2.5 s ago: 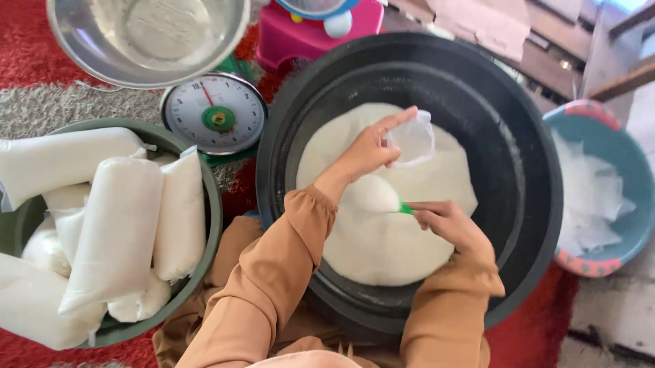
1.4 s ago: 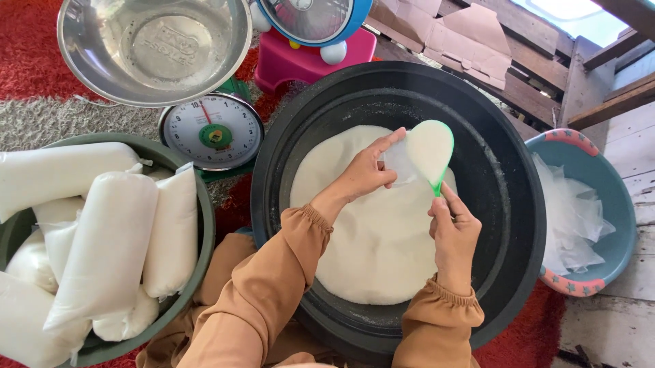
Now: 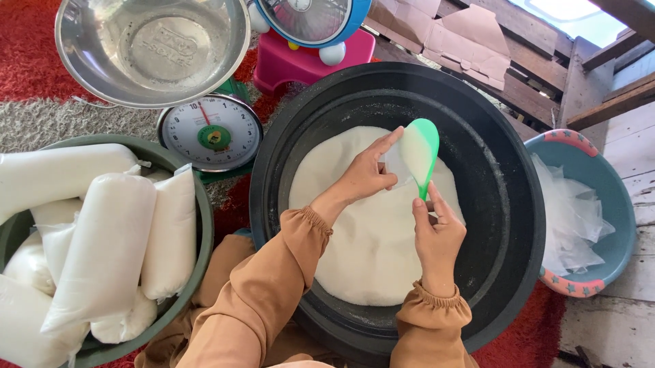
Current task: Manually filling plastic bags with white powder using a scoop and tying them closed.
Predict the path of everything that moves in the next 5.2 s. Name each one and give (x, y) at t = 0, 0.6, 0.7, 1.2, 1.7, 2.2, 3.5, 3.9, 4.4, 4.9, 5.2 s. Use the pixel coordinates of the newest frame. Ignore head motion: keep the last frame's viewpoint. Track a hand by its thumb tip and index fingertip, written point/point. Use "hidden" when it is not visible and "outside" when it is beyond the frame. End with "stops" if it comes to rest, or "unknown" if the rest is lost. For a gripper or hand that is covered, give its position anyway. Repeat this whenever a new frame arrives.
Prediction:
green plastic scoop: (422, 159) (419, 159) (419, 160) (418, 165) (431, 159) (404, 170) (455, 168) (356, 231) (341, 248) (385, 222) (437, 197)
left hand: (390, 181)/(401, 129) (390, 181)/(401, 129) (389, 181)/(402, 128) (388, 179)/(397, 127) (389, 177)/(395, 124) (383, 172)/(389, 122) (374, 163)/(387, 170) (374, 166)/(391, 155) (373, 179)/(397, 144) (374, 177)/(395, 137) (379, 177)/(398, 135)
right hand: (420, 199)/(432, 182) (417, 200)/(429, 182) (416, 199)/(429, 182) (417, 198)/(425, 181) (426, 196)/(439, 177) (418, 201)/(419, 190) (469, 207)/(457, 211) (385, 248)/(381, 237) (361, 257)/(353, 253) (416, 243)/(405, 230) (455, 228)/(450, 216)

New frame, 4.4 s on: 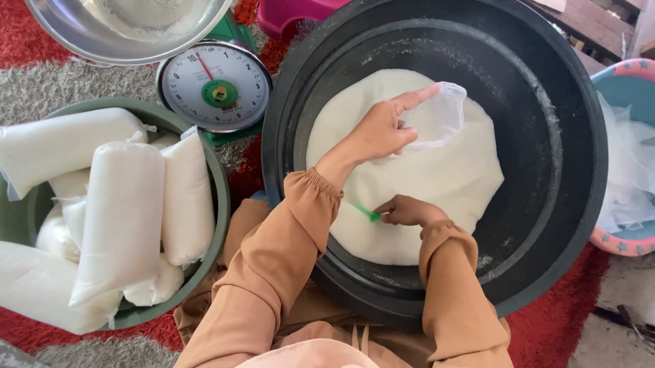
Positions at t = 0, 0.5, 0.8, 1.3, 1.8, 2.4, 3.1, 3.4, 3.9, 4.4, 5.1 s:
green plastic scoop: (364, 211) (415, 183) (477, 154) (482, 122) (467, 122) (465, 121) (462, 120) (462, 120) (462, 121) (458, 125) (437, 194)
left hand: (403, 135)/(434, 91) (404, 133)/(432, 82) (412, 132)/(436, 80) (415, 141)/(438, 82) (414, 142)/(438, 81) (416, 141)/(439, 83) (415, 142)/(440, 82) (416, 144)/(440, 81) (416, 145)/(441, 81) (415, 143)/(441, 80) (415, 135)/(428, 77)
right hand: (386, 220)/(378, 215) (450, 207)/(438, 192) (497, 190)/(491, 176) (480, 172)/(483, 153) (463, 169)/(471, 150) (458, 171)/(470, 150) (454, 171)/(470, 150) (453, 173)/(471, 150) (450, 171)/(472, 149) (440, 171)/(462, 149) (466, 217)/(462, 202)

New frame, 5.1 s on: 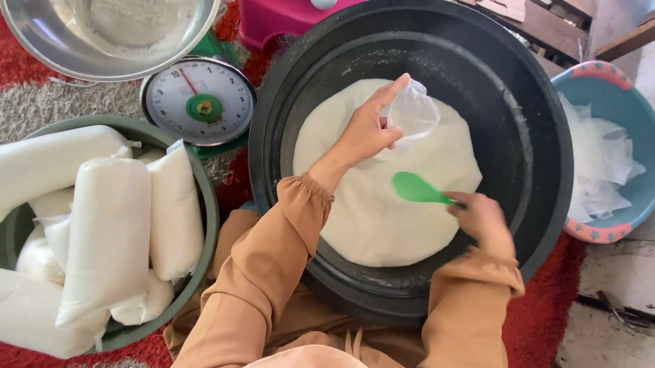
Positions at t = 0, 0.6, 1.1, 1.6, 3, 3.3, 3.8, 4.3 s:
green plastic scoop: (422, 190) (358, 226) (421, 180) (480, 102) (440, 114) stops
right hand: (451, 211)/(446, 197) (395, 229)/(382, 224) (452, 207)/(447, 192) (483, 156)/(490, 133) (447, 160)/(456, 137) stops

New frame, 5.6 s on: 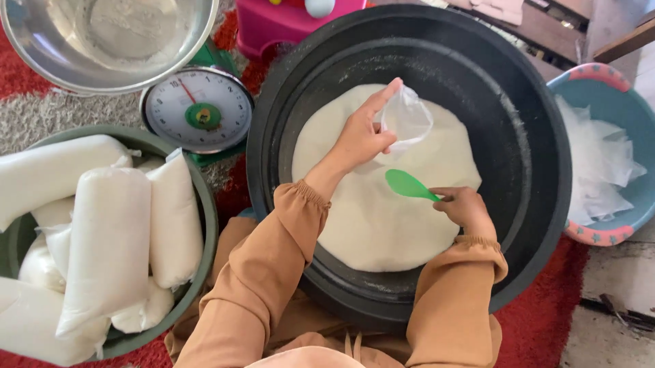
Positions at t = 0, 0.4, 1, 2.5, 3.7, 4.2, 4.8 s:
green plastic scoop: (412, 186) (369, 177) (358, 208) (432, 120) stops
right hand: (436, 207)/(432, 192) (386, 195)/(380, 180) (396, 217)/(381, 209) (441, 169)/(446, 146) (434, 169)/(446, 146) stops

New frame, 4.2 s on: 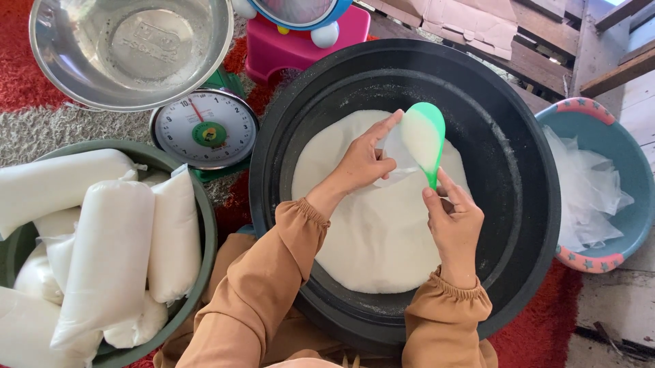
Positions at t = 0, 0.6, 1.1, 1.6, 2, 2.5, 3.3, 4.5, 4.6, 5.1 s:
green plastic scoop: (426, 144) (425, 145) (423, 146) (424, 149) (420, 213) (373, 235) (434, 191) (430, 152) stops
right hand: (429, 190)/(440, 170) (428, 189)/(440, 169) (426, 190)/(439, 169) (427, 187)/(434, 167) (450, 234)/(445, 220) (401, 243)/(388, 235) (461, 222)/(458, 208) (429, 197)/(440, 177) (428, 196)/(440, 176) (423, 197)/(437, 175)

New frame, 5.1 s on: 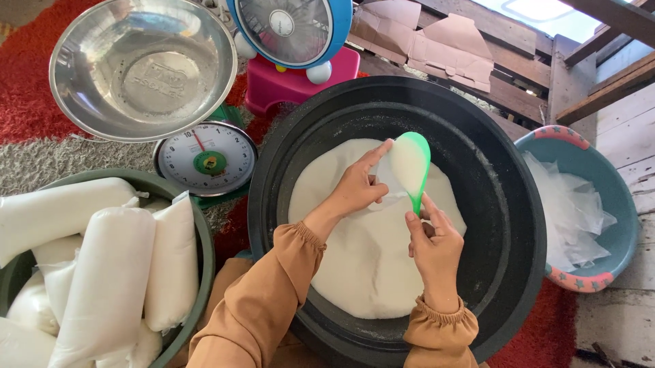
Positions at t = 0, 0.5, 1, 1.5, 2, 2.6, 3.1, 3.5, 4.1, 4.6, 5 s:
green plastic scoop: (412, 172) (409, 174) (440, 179) (353, 230) (337, 259) (392, 228) (452, 178) (413, 169) (409, 168) stops
left hand: (382, 190)/(391, 142) (379, 191)/(390, 141) (376, 186)/(385, 137) (377, 180)/(378, 136) (377, 181)/(379, 138) (378, 183)/(380, 139) stops
right hand: (411, 215)/(423, 194) (406, 211)/(420, 193) (445, 216)/(454, 194) (376, 243)/(368, 232) (357, 266)/(348, 261) (423, 248)/(416, 235) (463, 217)/(462, 200) (419, 210)/(423, 192) (412, 210)/(421, 192) stops

